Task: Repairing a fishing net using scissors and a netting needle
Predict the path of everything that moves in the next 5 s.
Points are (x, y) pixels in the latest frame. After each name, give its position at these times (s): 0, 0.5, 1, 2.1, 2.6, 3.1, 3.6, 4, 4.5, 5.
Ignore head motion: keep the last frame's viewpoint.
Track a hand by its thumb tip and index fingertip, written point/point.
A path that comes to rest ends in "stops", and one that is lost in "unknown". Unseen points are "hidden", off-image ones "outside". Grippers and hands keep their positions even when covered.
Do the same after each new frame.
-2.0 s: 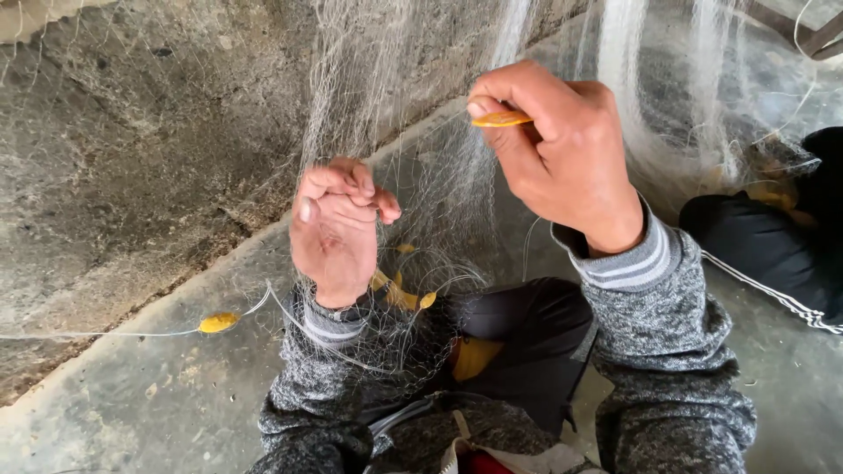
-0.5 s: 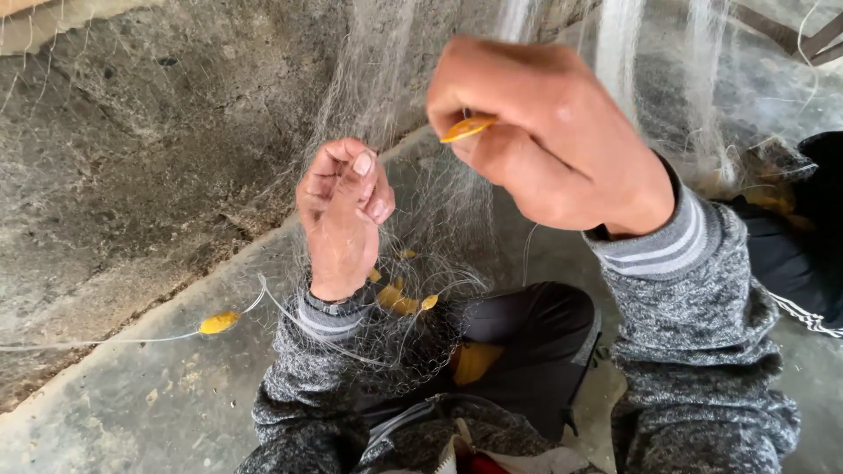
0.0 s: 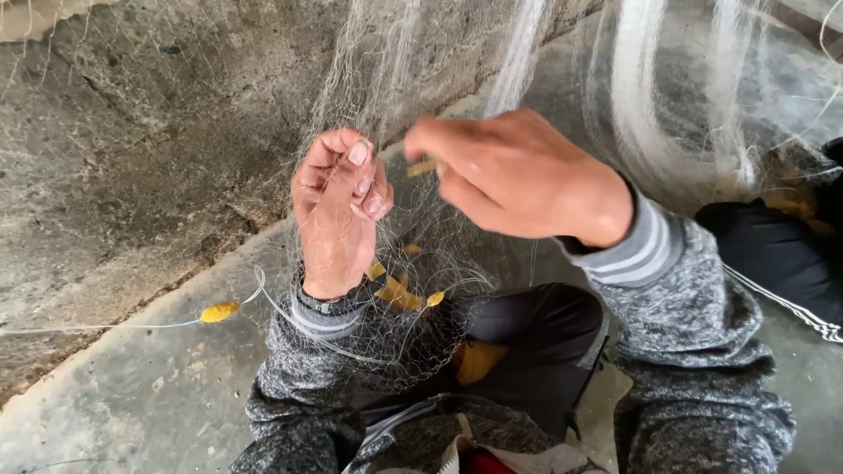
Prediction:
yellow netting needle: (424, 167) (423, 134) (414, 145) (448, 176) (416, 138) (433, 139) (435, 143) (430, 153) (434, 172) (511, 174)
left hand: (361, 153)/(364, 160) (369, 156)/(374, 156) (378, 158)/(380, 155) (380, 156)/(383, 160) (373, 151)/(377, 157) (371, 151)/(376, 158) (374, 154)/(378, 159) (382, 153)/(388, 149) (382, 152)/(385, 149) (364, 164)/(371, 168)
right hand: (442, 168)/(415, 163) (422, 130)/(405, 133) (413, 146)/(392, 123) (456, 161)/(445, 171) (418, 134)/(412, 133) (421, 136)/(412, 138) (419, 140)/(411, 138) (418, 150)/(399, 126) (450, 175)/(435, 185) (468, 170)/(471, 159)

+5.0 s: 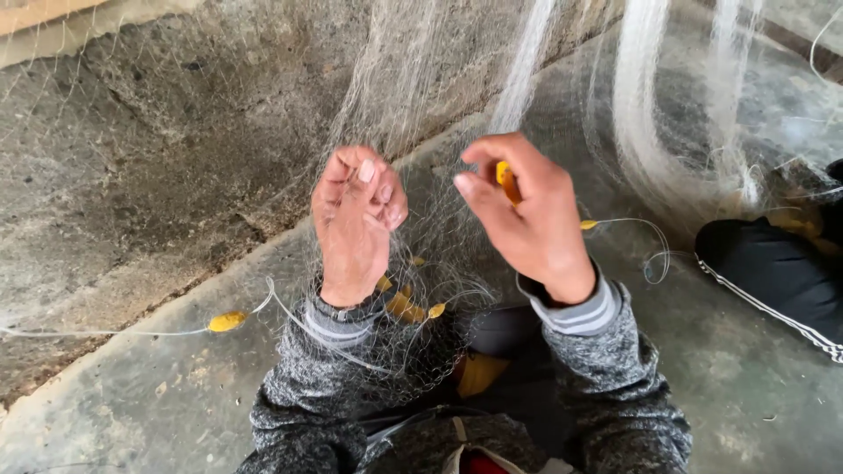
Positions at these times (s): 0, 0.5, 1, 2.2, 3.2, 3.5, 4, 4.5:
yellow netting needle: (507, 182) (527, 240) hidden (416, 327) (539, 400) (553, 399) (567, 398) (577, 397)
clear fishing net with yellow floats: (385, 192) (381, 196) (387, 202) (404, 193) (379, 166) (367, 159) stops
left hand: (368, 169)/(375, 174) (366, 174)/(365, 182) (376, 180)/(384, 190) (421, 176)/(423, 184) (280, 154)/(353, 155) (257, 159)/(328, 155) (269, 164)/(341, 162) (257, 170)/(328, 159)
right hand: (466, 177)/(469, 167) (488, 233)/(465, 232) (442, 321)/(409, 323) (417, 305)/(388, 302) (492, 402)/(480, 392) (484, 374)/(465, 372) (499, 350)/(509, 360) (694, 275)/(714, 251)

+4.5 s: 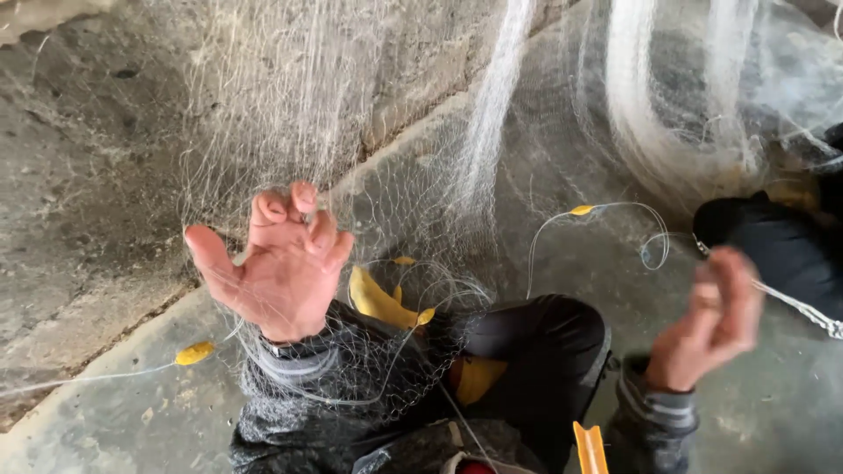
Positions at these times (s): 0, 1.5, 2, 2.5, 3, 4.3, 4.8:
black-handled scissors: (609, 365) (618, 313) (457, 255) (427, 230) (420, 232) hidden (611, 370)
clear fishing net with yellow floats: (332, 211) (325, 234) (349, 239) (349, 236) (343, 238) (321, 233) (311, 231)
left hand: (188, 235)/(273, 219) (231, 269)/(302, 230) (267, 261)/(340, 232) (279, 262)/(347, 233) (274, 265)/(343, 237) (183, 273)/(301, 197) (154, 214)/(252, 210)
right hand: (706, 296)/(727, 268) (611, 326)/(618, 334) (464, 290)/(487, 257) (439, 258)/(453, 233) (432, 261)/(446, 236) (614, 339)/(612, 334) (480, 347)/(474, 344)

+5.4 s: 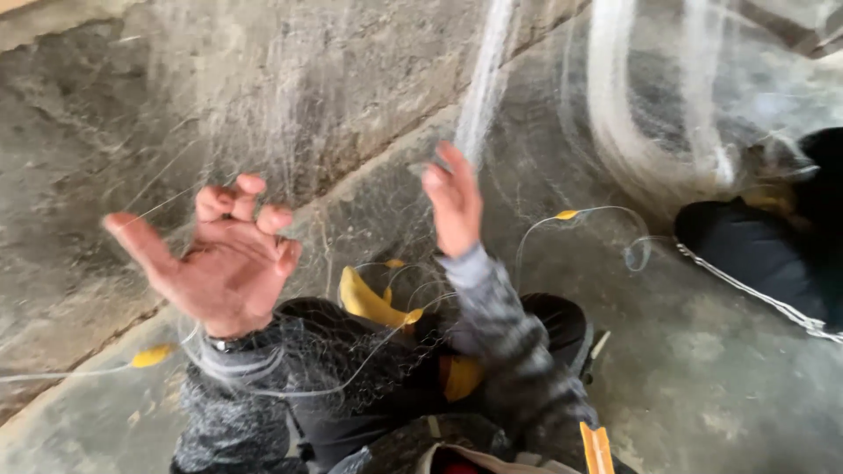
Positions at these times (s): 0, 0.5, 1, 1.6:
clear fishing net with yellow floats: (303, 211) (301, 206) (338, 201) (346, 198)
left hand: (112, 225)/(223, 204) (76, 225)/(190, 192) (111, 197)/(212, 163) (102, 187)/(198, 160)
right hand: (430, 179)/(444, 149) (489, 185)/(484, 172) (618, 202)/(612, 194) (633, 164)/(624, 159)

